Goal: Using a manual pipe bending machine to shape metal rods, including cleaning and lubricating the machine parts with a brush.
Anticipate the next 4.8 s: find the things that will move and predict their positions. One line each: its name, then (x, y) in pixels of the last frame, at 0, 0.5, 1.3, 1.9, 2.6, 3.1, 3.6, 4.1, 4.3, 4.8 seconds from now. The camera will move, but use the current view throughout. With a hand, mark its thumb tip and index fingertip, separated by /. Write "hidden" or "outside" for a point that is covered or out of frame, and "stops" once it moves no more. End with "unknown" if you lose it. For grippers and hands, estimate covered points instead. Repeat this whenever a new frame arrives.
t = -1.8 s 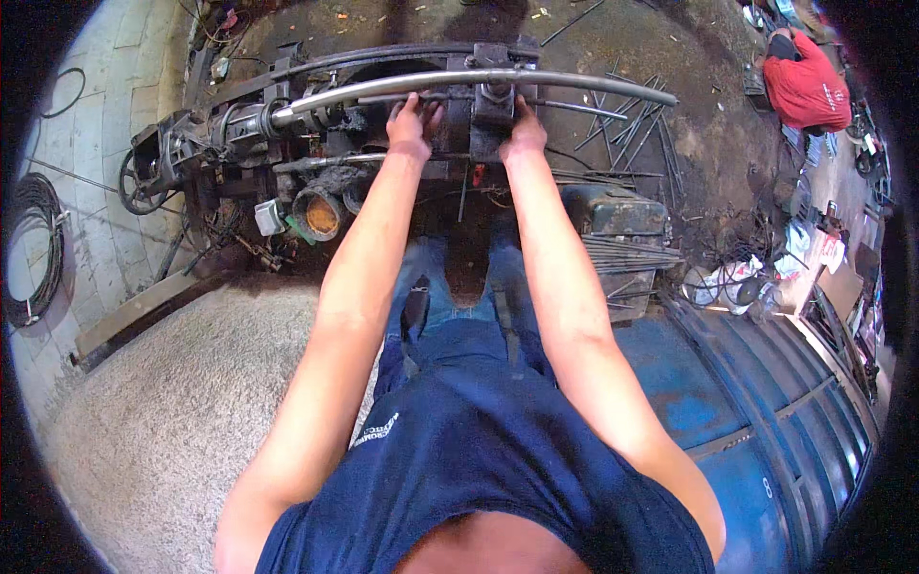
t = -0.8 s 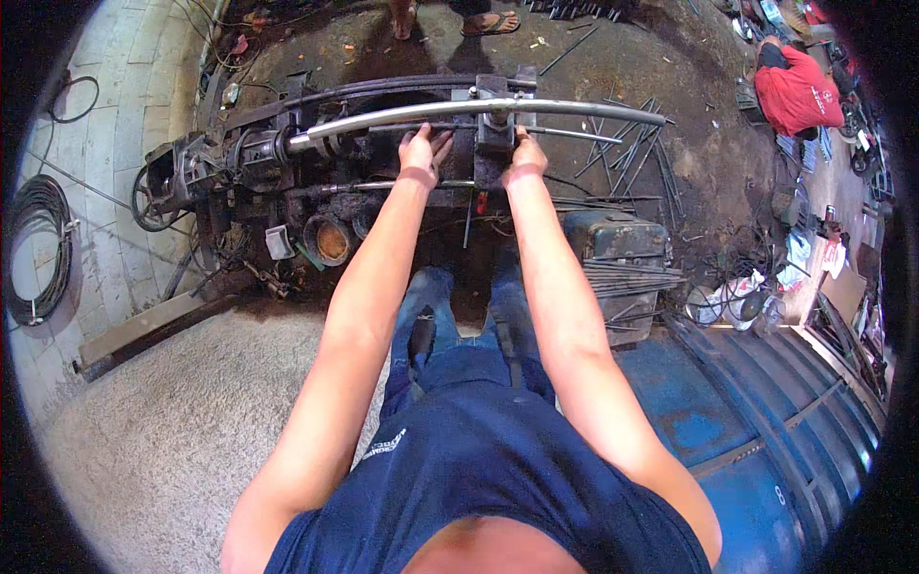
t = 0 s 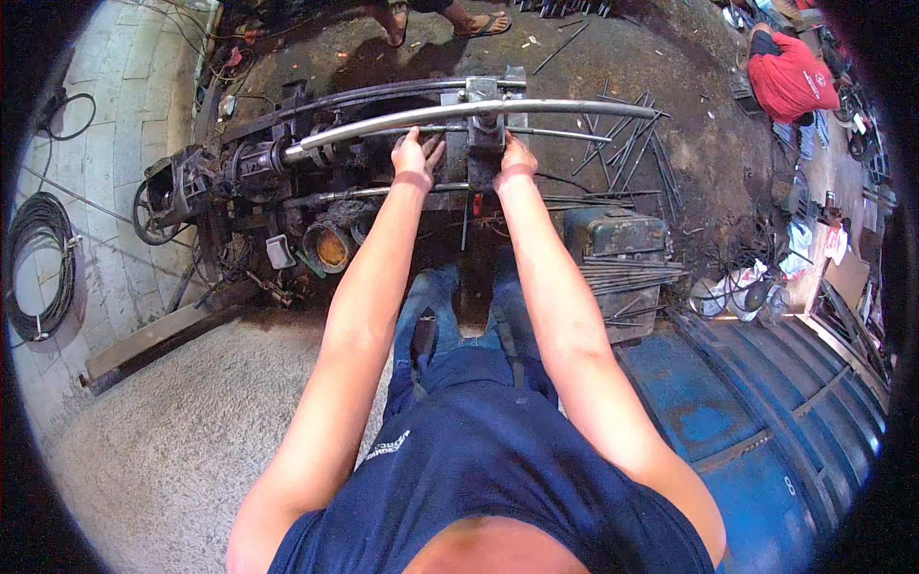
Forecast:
long steel handle bar: (481, 106) (481, 106) (481, 106) (481, 106) (481, 106) (481, 106) (458, 87) (420, 133) (442, 75) (482, 104)
left hand: (415, 128)/(420, 127) (420, 128)/(420, 129) (418, 125)/(420, 124) (419, 124)/(426, 125) (426, 123)/(425, 124) (419, 134)/(424, 139) (349, 289)/(345, 285) (323, 288)/(323, 283) stops
right hand: (500, 130)/(499, 130) (497, 130)/(497, 127) (501, 128)/(499, 130) (510, 139)/(508, 144) (503, 144)/(502, 139) (512, 158)/(516, 158) (541, 188)/(569, 164) (285, 272)/(288, 253) (412, 205)/(416, 195) (547, 172)/(552, 167)

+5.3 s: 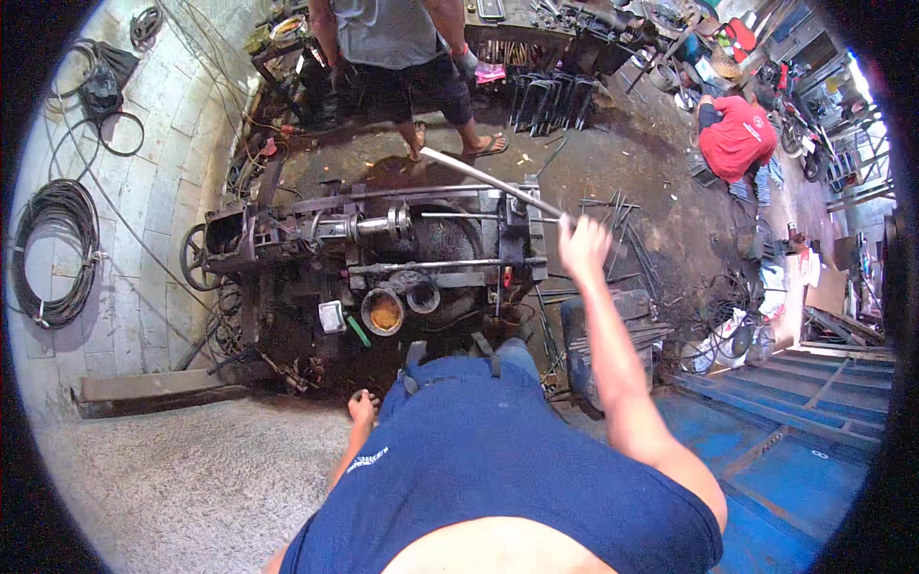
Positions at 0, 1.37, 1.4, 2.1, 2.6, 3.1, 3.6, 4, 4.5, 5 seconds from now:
long steel handle bar: (495, 182) (510, 204) (510, 204) (532, 220) (532, 211) (534, 223) (538, 204) stops
left hand: (364, 388)/(366, 388) (463, 161)/(452, 160) (460, 161)/(454, 159) (501, 139)/(496, 135) (508, 141)/(492, 143) (505, 143)/(507, 128) (315, 318)/(307, 307) (302, 387)/(302, 386) (325, 412)/(329, 413) (332, 416)/(332, 414)
right hand: (561, 219)/(583, 217) (623, 246)/(612, 260) (622, 247)/(611, 260) (584, 313)/(564, 320) (608, 293)/(592, 310) (596, 277)/(590, 282) (537, 264)/(554, 249) (431, 333)/(434, 335) (508, 277)/(516, 285) (510, 285)/(513, 291)

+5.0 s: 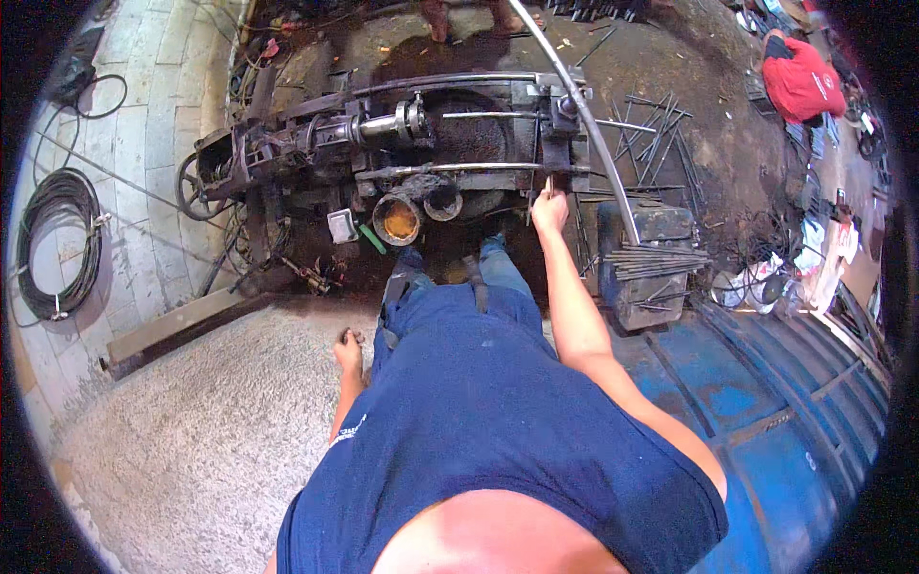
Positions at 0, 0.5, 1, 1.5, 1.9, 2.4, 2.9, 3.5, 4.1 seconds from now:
small brush with red and yellow handle: (550, 185) (452, 159) (454, 158) (456, 166) (470, 176) (558, 191) stops
thin flat metal file: (530, 198) (530, 198) (530, 198) (530, 198) (530, 198) (530, 198) (530, 194) (516, 223) (219, 221)
left hand: (349, 330)/(350, 327) (325, 295)/(326, 292) (351, 341)/(351, 339) (339, 324)/(340, 320) (352, 326)/(353, 323) (348, 321)/(349, 317) (342, 329)/(342, 325) (302, 272)/(304, 269) (192, 196)/(191, 191)
right hand: (545, 190)/(548, 196) (467, 178)/(474, 174) (460, 170)/(473, 172) (463, 174)/(475, 176) (486, 188)/(492, 189) (555, 202)/(553, 204) (520, 198)/(534, 203) (521, 249)/(527, 246) (277, 238)/(281, 221)

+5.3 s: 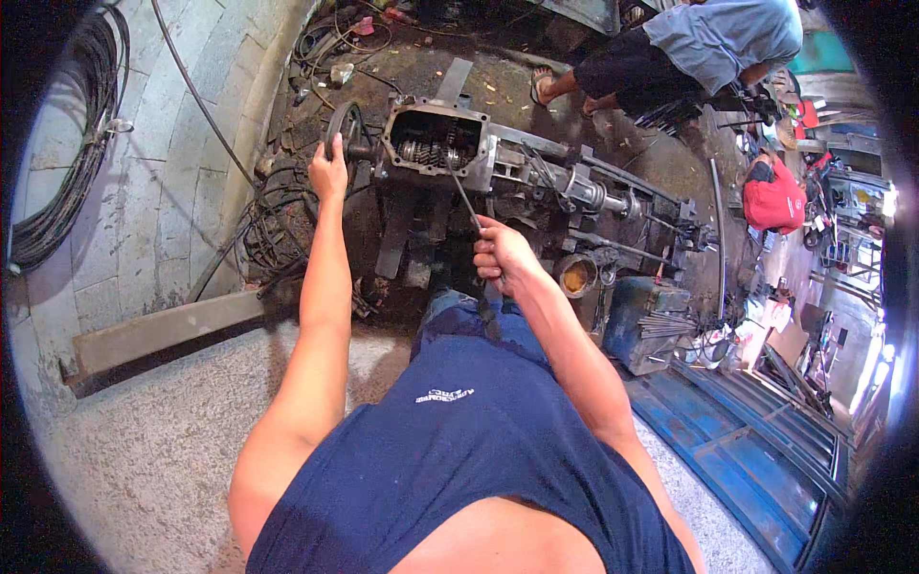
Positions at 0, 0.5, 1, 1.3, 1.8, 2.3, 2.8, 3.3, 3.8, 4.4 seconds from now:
thin flat metal file: (467, 201) (459, 195) (457, 191) (591, 220) (644, 307) (649, 278) (652, 285) stops
spoked pulley wheel: (342, 139) (341, 139) (343, 136) (320, 141) (347, 151) stops
left hand: (338, 135)/(332, 142) (341, 132)/(326, 142) (348, 104)/(332, 124) (354, 112)/(323, 108) (479, 274)/(477, 273) (511, 281)/(512, 285) (565, 259)/(555, 254) (607, 166)/(596, 160) stops
right hand: (484, 231)/(474, 214) (471, 219)/(469, 214) (468, 211)/(461, 203) (590, 279)/(579, 274) (634, 336)/(632, 336) (644, 282)/(647, 278) (698, 261)/(695, 254) (704, 221)/(692, 210) (696, 218)/(685, 211) (690, 223)/(685, 215)

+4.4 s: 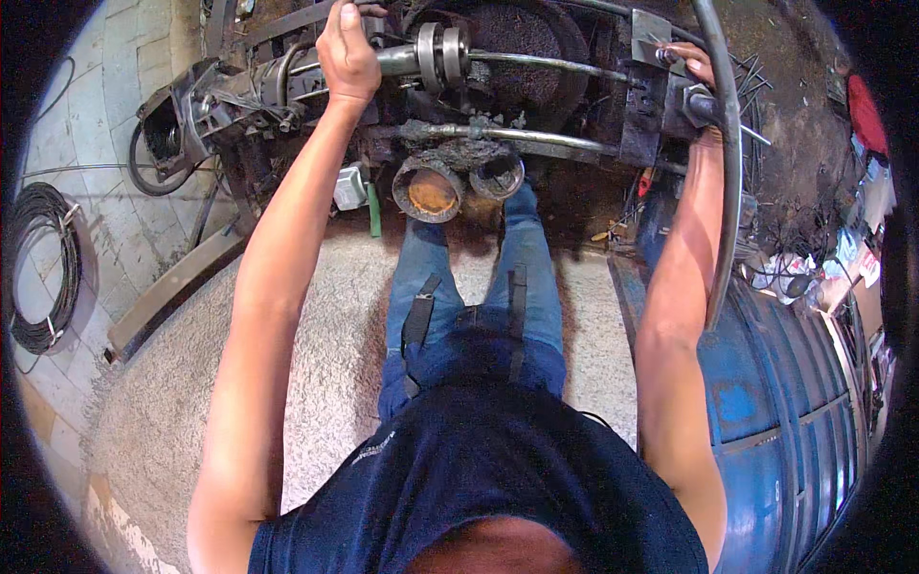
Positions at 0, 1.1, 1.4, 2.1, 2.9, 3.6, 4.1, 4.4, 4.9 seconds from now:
long steel handle bar: (732, 136) (732, 136) (732, 136) (732, 136) (672, 12) (673, 23) (676, 32) (697, 117) (697, 117)
small brush with red and yellow handle: (646, 182) (646, 182) (646, 182) (646, 182) (646, 182) (646, 182) (646, 182) (646, 182) (644, 160)
green-handled lever: (375, 211) (375, 211) (375, 211) (375, 211) (375, 196) stops
sliding metal clamp block: (681, 109) (678, 108) (679, 108) (658, 114) stops
left hand: (347, 3)/outside (345, 4)/outside (343, 2)/outside (360, 13)/(344, 1) (384, 204)/(371, 191) (385, 203)/(370, 190) (382, 202)/(366, 189) (381, 202)/(364, 188) (384, 208)/(363, 190)
right hand: (701, 77)/(686, 56) (692, 62)/(675, 46) (693, 64)/(677, 46) (677, 161)/(688, 153) (683, 72)/(711, 41) (690, 67)/(703, 34) (690, 67)/(709, 37) (587, 194)/(598, 172) (638, 155)/(645, 161)

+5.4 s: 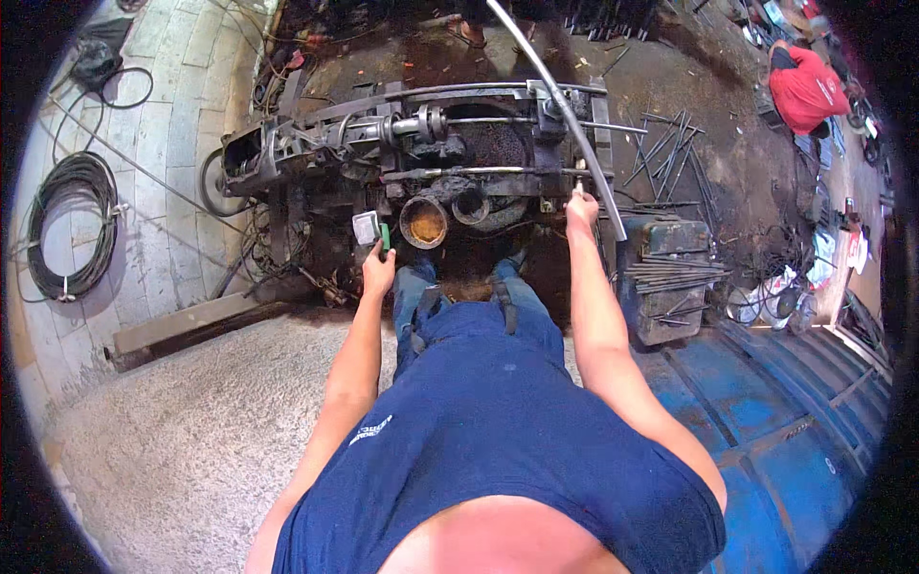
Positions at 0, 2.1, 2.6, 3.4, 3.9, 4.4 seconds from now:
small brush with red and yellow handle: (580, 178) (567, 229) (585, 206) (585, 197) (582, 201) (582, 193)
right hand: (576, 191)/(577, 197) (574, 244)/(572, 238) (591, 222)/(584, 221) (584, 202)/(582, 206) (585, 201)/(582, 203) (578, 226)/(585, 225)

